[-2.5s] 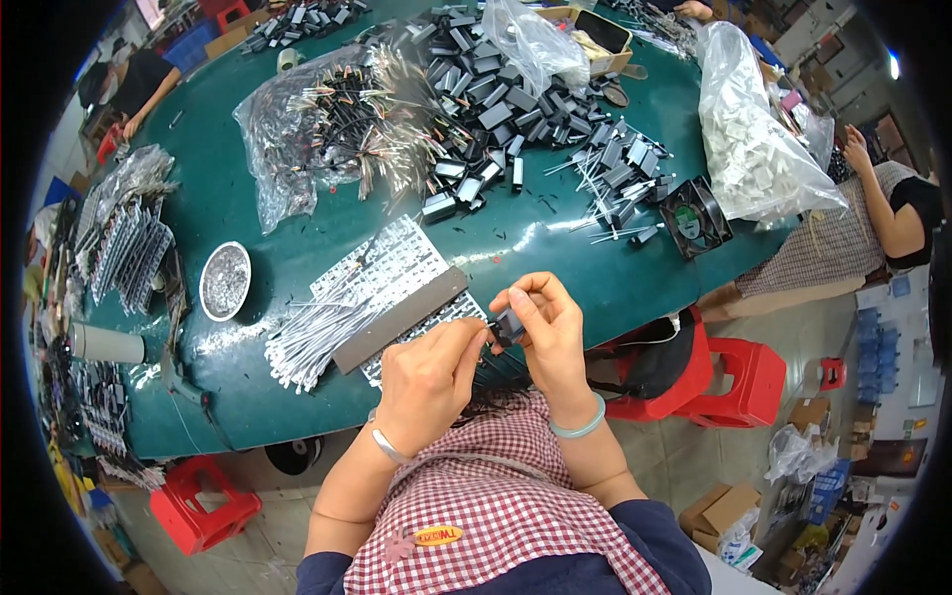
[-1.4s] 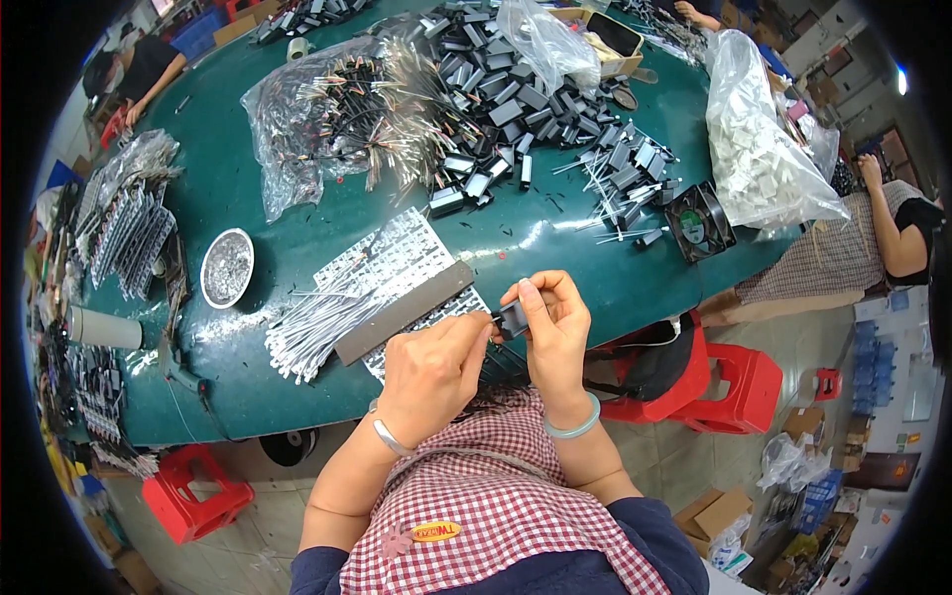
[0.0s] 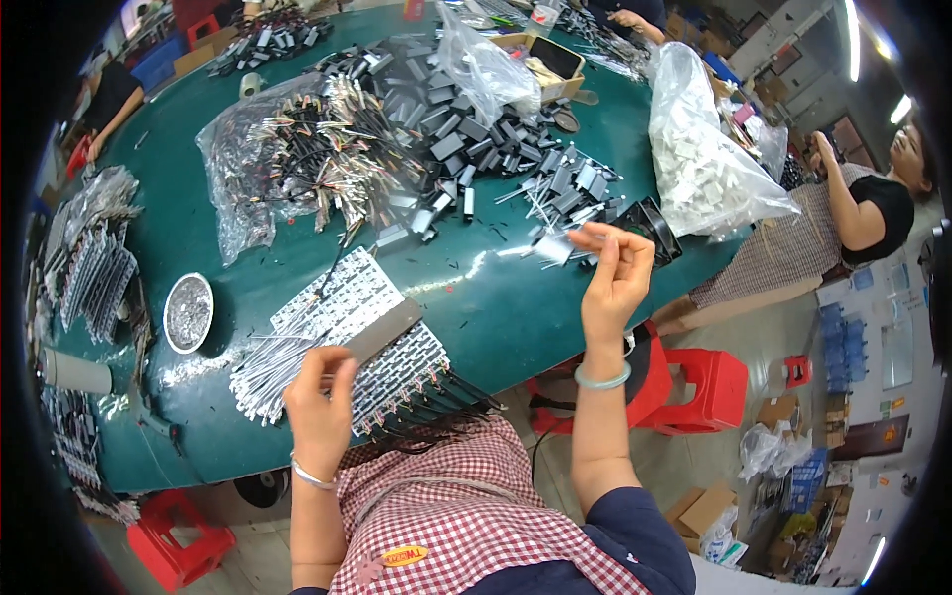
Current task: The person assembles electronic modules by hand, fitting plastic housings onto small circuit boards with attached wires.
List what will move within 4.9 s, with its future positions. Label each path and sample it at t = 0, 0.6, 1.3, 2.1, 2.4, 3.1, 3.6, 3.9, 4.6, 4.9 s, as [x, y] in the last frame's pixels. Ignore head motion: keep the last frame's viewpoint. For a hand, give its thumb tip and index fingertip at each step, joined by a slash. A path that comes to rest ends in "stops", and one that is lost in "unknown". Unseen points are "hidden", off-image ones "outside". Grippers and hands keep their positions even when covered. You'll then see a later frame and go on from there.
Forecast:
black plastic housing: hidden hidden [488, 233] [403, 372] [406, 427] [423, 379] [425, 377] [428, 376] [400, 360] [397, 345]
white wire with small circuit board: hidden hidden hidden [386, 354] [391, 378] [391, 377] [393, 378] [396, 378] [395, 379] [439, 325]
left hand: [347, 364]/[343, 359] [286, 389]/[282, 384] [295, 386]/[287, 380] [406, 427]/[404, 416] [355, 353]/[376, 343] [376, 385]/[378, 378] [380, 385]/[383, 378] [383, 386]/[385, 379] [392, 385]/[384, 378] [374, 374]/[364, 362]
right hand: [603, 238]/[603, 237] [506, 221]/[519, 216] [490, 246]/[493, 252] [424, 380]/[388, 364] [420, 445]/[391, 408] [426, 400]/[415, 359] [428, 398]/[417, 356] [433, 392]/[420, 356] [404, 381]/[406, 367] [495, 301]/[493, 303]

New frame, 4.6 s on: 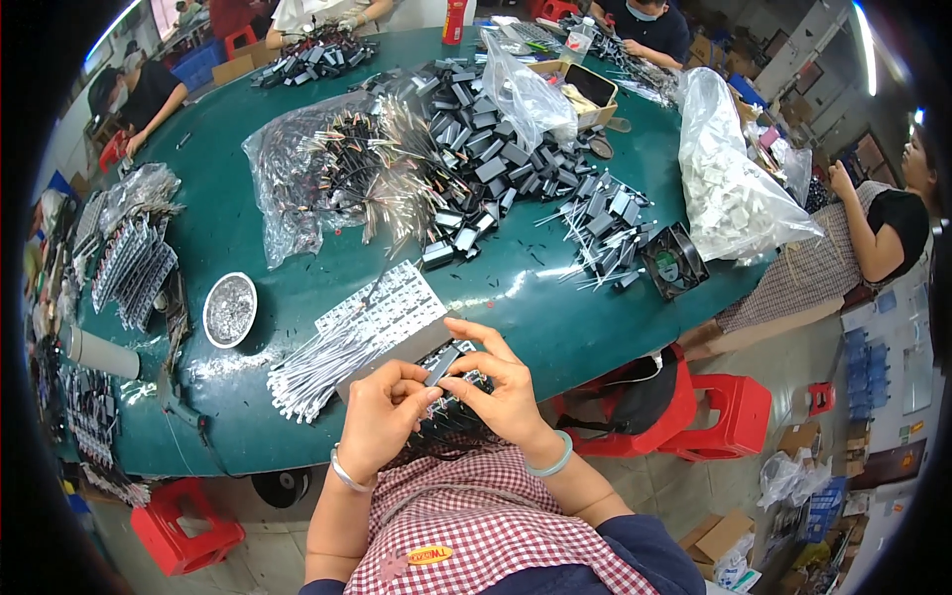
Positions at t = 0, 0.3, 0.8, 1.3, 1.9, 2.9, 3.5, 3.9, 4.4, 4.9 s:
black plastic housing: [442, 366] [441, 351] [600, 229] hidden hidden hidden hidden hidden hidden hidden
white wire with small circuit board: [436, 384] [481, 335] [585, 244] hidden hidden hidden hidden hidden hidden hidden
black plastic housing: hidden hidden hidden [473, 235] [450, 296] [445, 333] [446, 339] [450, 339] [450, 325] [451, 342]
white wire with small circuit board: hidden hidden hidden hidden [385, 334] [360, 356] [358, 354] [363, 384] [425, 355] [457, 361]
left hand: [433, 390]/[425, 383] [416, 379]/[407, 367] [332, 379]/[327, 376] [312, 374]/[307, 372] [400, 343]/[399, 335] [362, 351]/[352, 348] [358, 349]/[349, 347] [387, 371]/[367, 365] [427, 362]/[421, 353] [463, 386]/[457, 351]
right hand: [445, 386]/[448, 373] [536, 315]/[533, 316] [592, 250]/[598, 242] [475, 253]/[475, 242] [457, 326]/[461, 314] [445, 365]/[453, 355] [446, 371]/[454, 360] [448, 374]/[455, 363] [452, 364]/[463, 347] [449, 369]/[451, 352]

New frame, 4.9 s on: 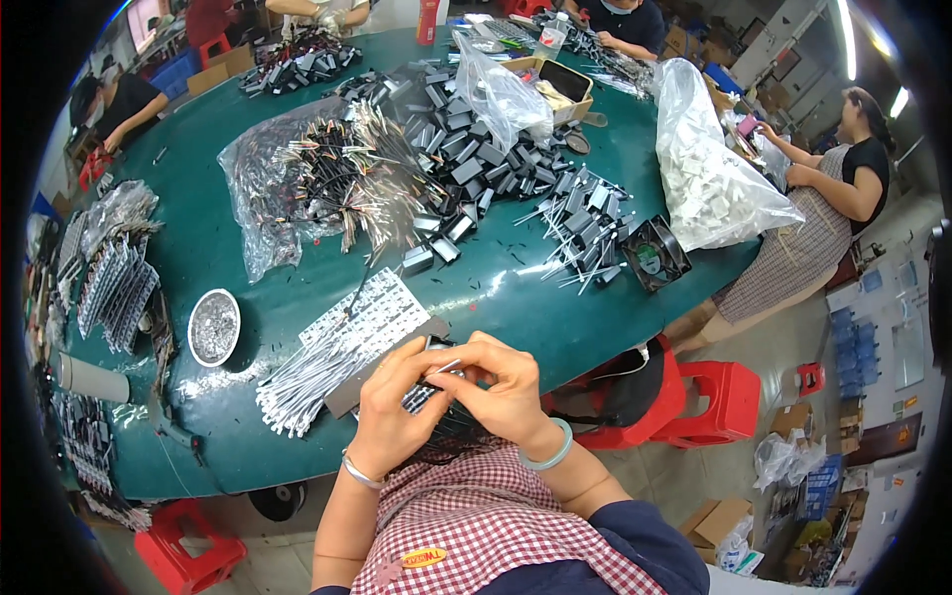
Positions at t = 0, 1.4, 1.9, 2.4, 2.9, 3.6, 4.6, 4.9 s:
black plastic housing: [439, 348] [493, 338] [587, 224] hidden hidden hidden hidden hidden
white wire with small circuit board: [446, 367] [505, 315] [576, 248] hidden hidden hidden hidden hidden
black plastic housing: [445, 248] [445, 248] [445, 248] [448, 247] [441, 298] [445, 346] [462, 354] [460, 357]
white wire with small circuit board: hidden hidden hidden hidden [372, 360] [435, 360] [443, 365] [444, 372]
left hand: [453, 391]/[445, 357] [433, 382]/[410, 336] [330, 387]/[325, 382] [326, 384]/[321, 381] [368, 374]/[367, 367] [439, 374]/[433, 372] [440, 374]/[433, 369] [445, 377]/[432, 361]
right hand: [438, 376]/[439, 359] [547, 291]/[557, 286] [590, 247]/[589, 247] [457, 260]/[465, 244] [464, 310]/[457, 283] [458, 346]/[451, 317] [453, 349]/[453, 326] [450, 354]/[449, 329]

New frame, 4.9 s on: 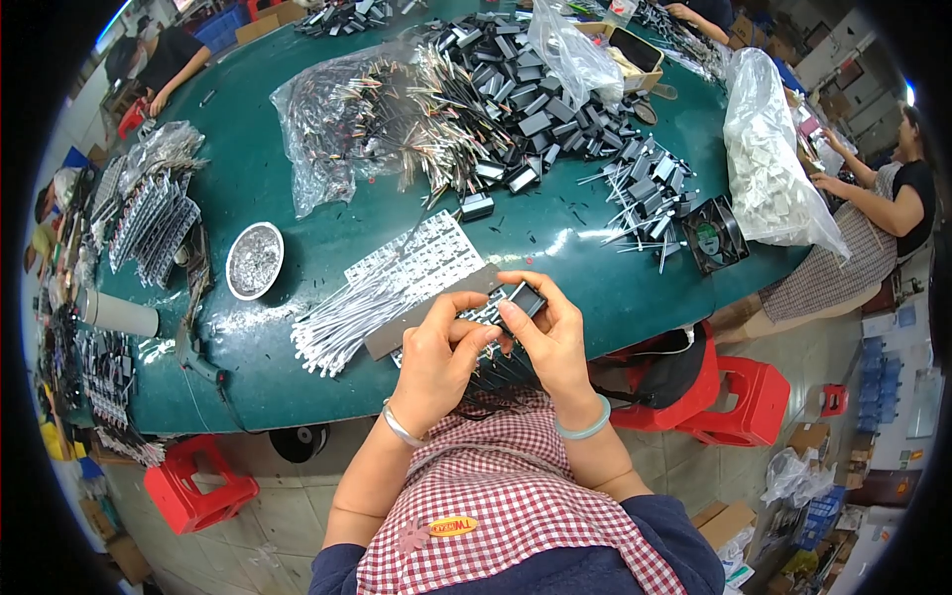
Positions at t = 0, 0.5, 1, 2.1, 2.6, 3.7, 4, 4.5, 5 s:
black plastic housing: [519, 305] [490, 306] [648, 210] hidden hidden hidden hidden hidden hidden
white wire with small circuit board: [492, 323] [483, 330] [663, 218] hidden hidden hidden hidden hidden hidden
black plastic housing: [476, 208] [476, 208] [476, 208] [498, 220] [489, 280] [493, 304] [493, 305] [495, 320] [492, 333]
white wire with small circuit board: hidden hidden hidden [335, 300] [454, 289] [459, 301] [461, 303] [464, 325] [469, 330]
left hand: [493, 328]/[481, 311] [481, 333]/[474, 328] [396, 320]/[391, 301] [340, 298]/[340, 294] [441, 300]/[449, 288] [444, 310]/[448, 301] [446, 313]/[451, 303] [451, 335]/[453, 330] [474, 338]/[469, 320]
right hand: [501, 304]/[502, 279] [487, 326]/[493, 319] [691, 205]/[687, 204] [510, 234]/[519, 226] [502, 306]/[519, 286] [513, 324]/[526, 310] [514, 325]/[526, 310] [524, 327]/[526, 324] [523, 341]/[529, 331]

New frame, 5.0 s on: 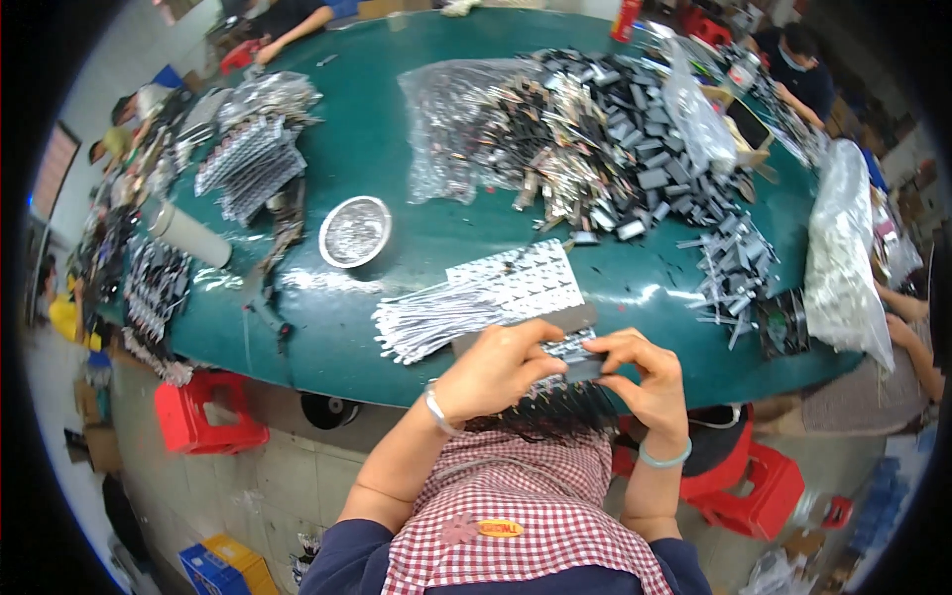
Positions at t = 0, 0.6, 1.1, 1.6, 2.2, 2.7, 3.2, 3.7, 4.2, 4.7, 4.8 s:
black plastic housing: [583, 366] [571, 340] [734, 268] [729, 257] hidden hidden hidden hidden hidden hidden hidden
white wire with small circuit board: [556, 357] [589, 342] [733, 272] [709, 269] hidden hidden hidden hidden hidden hidden hidden
black plastic housing: hidden hidden hidden hidden [625, 241] [599, 292] [606, 327] [606, 344] [585, 351] [576, 350] [572, 349]
white wire with small circuit board: hidden hidden hidden hidden hidden [559, 311] [578, 327] [580, 335] [575, 344] [571, 355] [569, 358]
left hand: [561, 366]/[558, 348] [558, 354]/[547, 349] [430, 325]/[430, 310] [438, 336]/[432, 333] [441, 317]/[455, 287] [547, 320]/[566, 302] [571, 333]/[573, 325] [569, 340]/[573, 334] [568, 352]/[575, 343] [574, 370]/[565, 363] [573, 370]/[559, 369]
right hand: [600, 380]/[610, 372] [608, 340]/[609, 337] [742, 273]/[747, 264] [716, 285]/[719, 271] [614, 249]/[623, 229] [614, 296]/[610, 287] [603, 340]/[614, 311] [605, 338]/[587, 310] [591, 346]/[577, 323] [587, 351]/[581, 341] [582, 354]/[580, 346]

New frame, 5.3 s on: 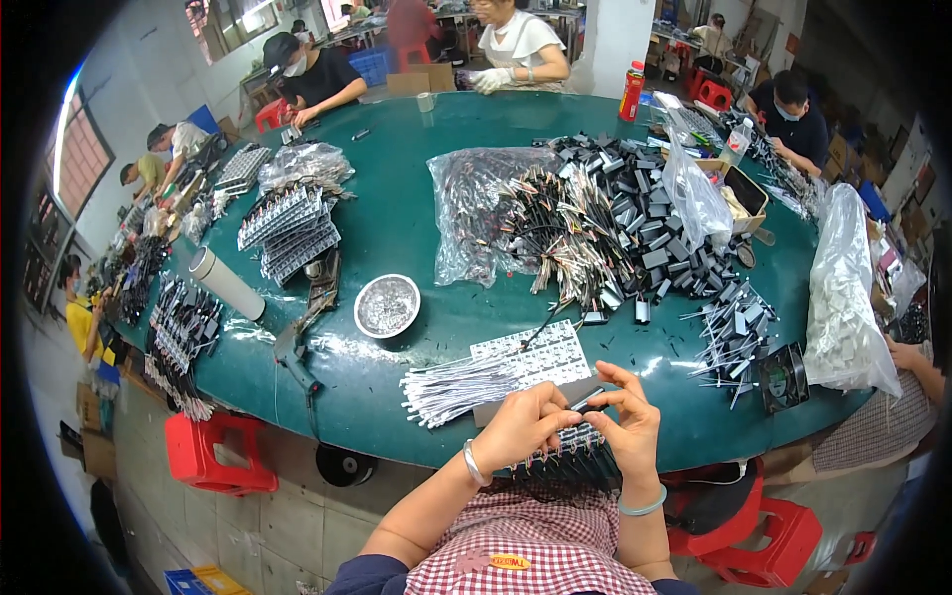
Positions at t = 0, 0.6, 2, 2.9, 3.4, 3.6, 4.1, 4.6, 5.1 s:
black plastic housing: [641, 311] [641, 311] [641, 311] [608, 368] [607, 374] [598, 376] [605, 382] [585, 384] [586, 397]
white wire with small circuit board: hidden hidden hidden hidden hidden hidden hidden [522, 367] [564, 394]
left hand: [576, 415]/[562, 416] [565, 412]/[555, 409] [465, 396]/[460, 394] [506, 365]/[514, 353] [481, 394]/[477, 387] [473, 395]/[468, 393] [472, 395]/[464, 392] [505, 394]/[522, 363] [548, 402]/[561, 387]
right hand: [582, 418]/[590, 402] [582, 407]/[582, 405] [647, 321]/[661, 310] [607, 389]/[614, 359] [612, 394]/[616, 366] [608, 394]/[609, 366] [615, 400]/[616, 373] [591, 404]/[597, 373] [593, 416]/[596, 388]

